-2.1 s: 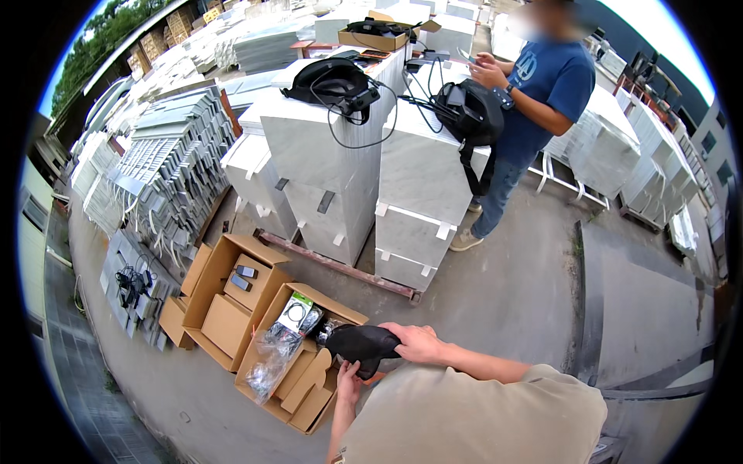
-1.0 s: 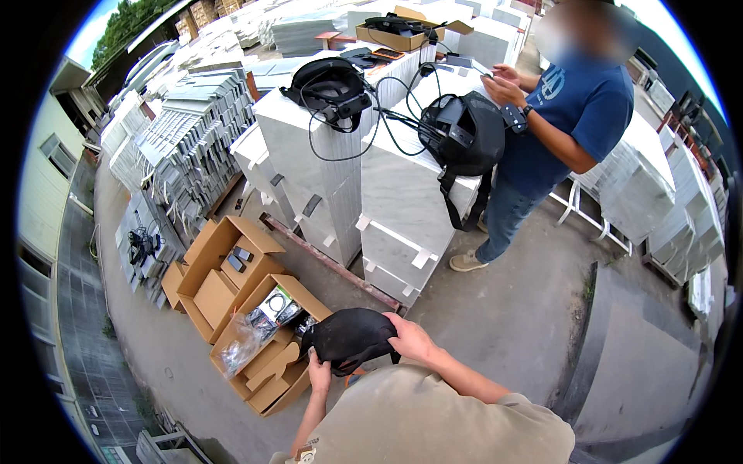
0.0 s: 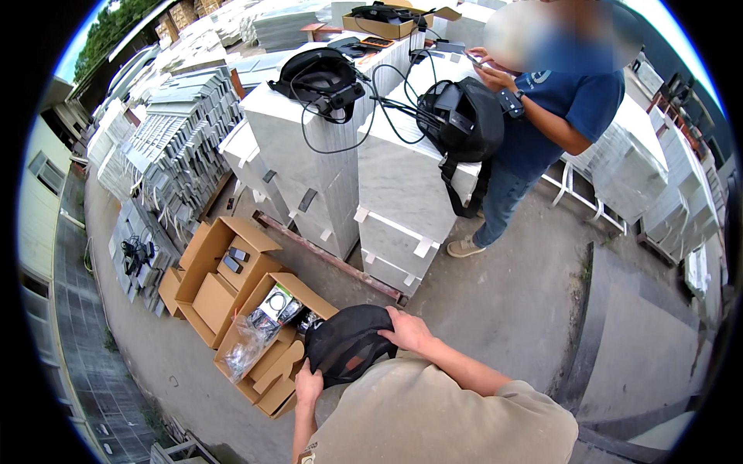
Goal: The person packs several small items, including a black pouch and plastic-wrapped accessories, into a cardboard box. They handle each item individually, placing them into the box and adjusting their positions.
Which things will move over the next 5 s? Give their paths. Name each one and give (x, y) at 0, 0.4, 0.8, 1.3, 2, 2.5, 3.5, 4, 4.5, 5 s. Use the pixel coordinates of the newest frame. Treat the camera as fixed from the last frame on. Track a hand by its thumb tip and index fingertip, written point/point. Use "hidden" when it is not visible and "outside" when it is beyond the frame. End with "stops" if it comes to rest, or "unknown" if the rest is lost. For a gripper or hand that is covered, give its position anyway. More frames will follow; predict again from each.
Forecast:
black mesh waist pouch: (349, 341) (349, 336) (349, 331) (348, 335) (347, 334) (346, 335) (348, 333) (351, 352) (389, 328) (401, 341)
left hand: (317, 371)/(306, 358) (317, 363)/(303, 347) (313, 357)/(298, 338) (315, 360)/(300, 344) (312, 357)/(299, 341) (311, 358)/(298, 345) (314, 352)/(305, 338) (323, 381)/(317, 357) (333, 397)/(333, 397) (316, 386)/(319, 384)
right hand: (382, 334)/(390, 312) (386, 335)/(393, 312) (386, 322)/(394, 307) (386, 324)/(393, 308) (384, 323)/(391, 310) (383, 330)/(390, 313) (391, 329)/(394, 311) (393, 328)/(388, 318) (406, 325)/(408, 320) (429, 342)/(427, 346)

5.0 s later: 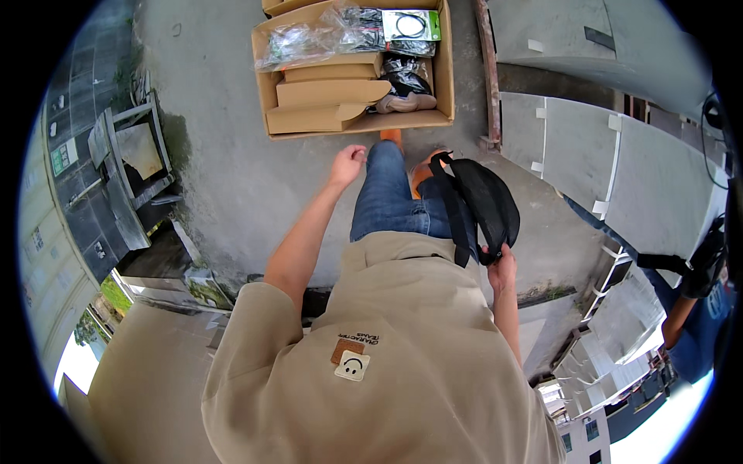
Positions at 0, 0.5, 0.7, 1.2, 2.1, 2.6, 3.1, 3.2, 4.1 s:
black mesh waist pouch: (485, 206) (458, 231) (450, 235) (452, 227) (451, 220) (445, 236) (448, 237) (447, 237) (466, 212)
pale pink cap: (405, 103) (420, 104) (411, 106) (380, 89) (332, 93) (313, 89) stops
black mesh waist pouch, new: (406, 77) (406, 77) (406, 77) (406, 77) (406, 77) (412, 90) (409, 95) (412, 98) (386, 78)
left hand: (360, 151)/(363, 149) (419, 101)/(415, 95) (418, 105)/(415, 103) (359, 83)/(366, 78) (312, 88)/(321, 77) (413, 85)/(427, 78) (412, 83)/(411, 84) (415, 85)/(414, 87) (357, 80)/(371, 63)
right hand: (504, 243)/(496, 239) (473, 278)/(474, 273) (466, 281)/(466, 274) (475, 266)/(473, 260) (473, 257)/(471, 251) (460, 276)/(462, 269) (464, 278)/(465, 271) (465, 276)/(465, 269) (481, 243)/(480, 239)

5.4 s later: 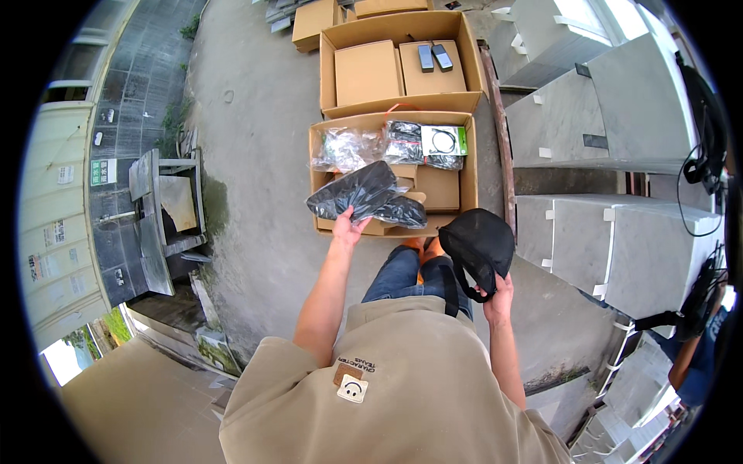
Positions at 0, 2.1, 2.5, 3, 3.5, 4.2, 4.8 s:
black mesh waist pouch: (478, 244) (370, 274) (379, 223) (412, 210) (385, 226) (370, 203) (342, 183)
black mesh waist pouch, new: (352, 191) (356, 125) (364, 154) (360, 151) (363, 150) (347, 117) (311, 135)
plastic-wrapped black pouch: (397, 211) (353, 133) (368, 152) (359, 144) stops
clear plastic bag: (352, 191) (356, 125) (363, 153) (360, 151) (363, 150) (340, 121) (303, 145)
left hand: (352, 206)/(357, 203) (333, 134)/(342, 132) (343, 159)/(341, 171) (332, 168)/(327, 177) (336, 169)/(349, 149) (327, 119)/(332, 122) (290, 142)/(298, 145)
right hand: (495, 271)/(494, 265) (355, 296)/(365, 293) (358, 249)/(372, 242) (388, 260)/(388, 247) (367, 241)/(370, 235) (339, 190)/(326, 205) (306, 186)/(315, 179)

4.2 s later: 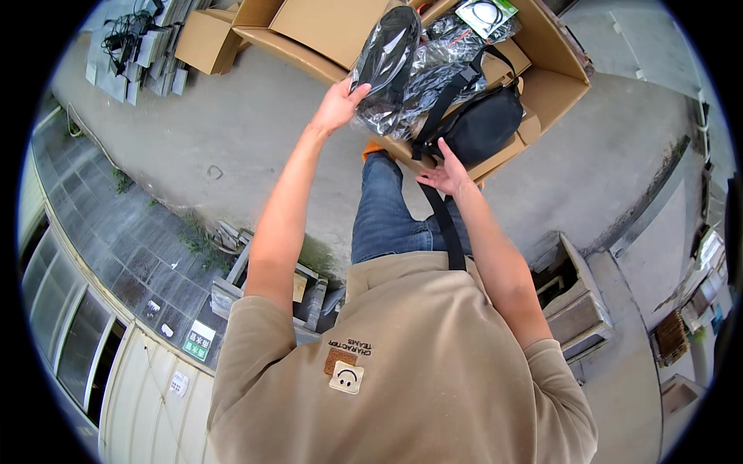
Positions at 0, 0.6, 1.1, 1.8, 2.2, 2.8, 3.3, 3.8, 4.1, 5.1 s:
black mesh waist pouch: (478, 125) (519, 147) stops
black mesh waist pouch, new: (387, 64) (415, 124) (398, 153) (403, 176) (392, 177) (450, 223) (429, 247) (425, 249) (432, 254) (432, 263)
clear plastic bag: (384, 74) (417, 144) (403, 169) (404, 188) (398, 190) (458, 227) (447, 246) (440, 248) (446, 248) (450, 251)
left hand: (371, 86)/(374, 84) (404, 159)/(414, 152) (388, 187)/(397, 175) (395, 206)/(394, 188) (379, 211)/(390, 202) (444, 159)/(435, 160) (468, 182)/(448, 177) (470, 205)/(451, 190) (472, 199)/(450, 193) (452, 189)/(419, 183)
right hand: (442, 140)/(433, 163) (469, 185)/(464, 167) (463, 189)/(464, 192) (474, 173)/(477, 160) (464, 170)/(466, 166) (500, 194)/(508, 193) (502, 203)/(504, 199) (499, 209)/(505, 210) (507, 204)/(517, 210) (536, 243)/(545, 260)

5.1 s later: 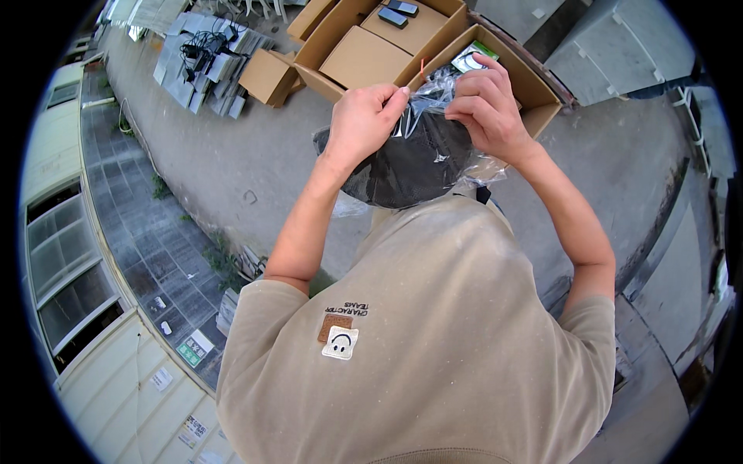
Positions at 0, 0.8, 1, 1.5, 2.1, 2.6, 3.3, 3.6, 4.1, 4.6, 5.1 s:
black mesh waist pouch, new: (406, 160) (390, 162) (381, 165) (388, 142) (390, 153) (379, 157) (430, 152) (555, 140) (517, 172) (507, 201) (526, 221)
clear plastic bag: (418, 151) (409, 163) (397, 164) (402, 138) (401, 150) (388, 157) (416, 155) (385, 137) (416, 122) (460, 100) (512, 101)
left hand: (405, 91)/(394, 101) (376, 104)/(368, 111) (371, 108)/(365, 119) (367, 91)/(364, 98) (372, 105)/(369, 110) (370, 118)/(365, 117) (370, 166)/(361, 154) (327, 160)/(335, 154) (364, 159)/(371, 157) (435, 98)/(427, 87) (522, 116)/(530, 110)
right hand: (454, 108)/(456, 107) (454, 150)/(441, 152) (455, 172)/(442, 144) (492, 161)/(480, 158) (447, 140)/(443, 133) (413, 151)/(401, 157) (500, 126)/(487, 118) (610, 139)/(600, 126) (563, 160)/(553, 150) (549, 207)/(544, 196) (571, 245)/(571, 234)

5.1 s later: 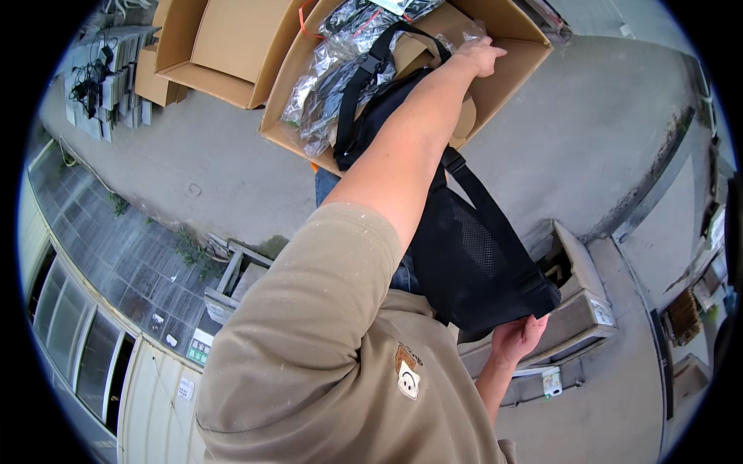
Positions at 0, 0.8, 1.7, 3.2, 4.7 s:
black mesh waist pouch, new: (478, 264) (480, 243) (498, 295) (356, 315) (346, 301)
clear plastic bag: (474, 37) (496, 22) (496, 22) hidden hidden
left hand: (490, 61)/(503, 51) (307, 91)/(306, 88) (402, 181)/(408, 180) (355, 328)/(361, 293) (286, 311)/(336, 300)
right hand: (534, 317)/(540, 292) (557, 285)/(555, 261) (589, 313)/(580, 291) (442, 310)/(433, 318) (414, 285)/(417, 276)

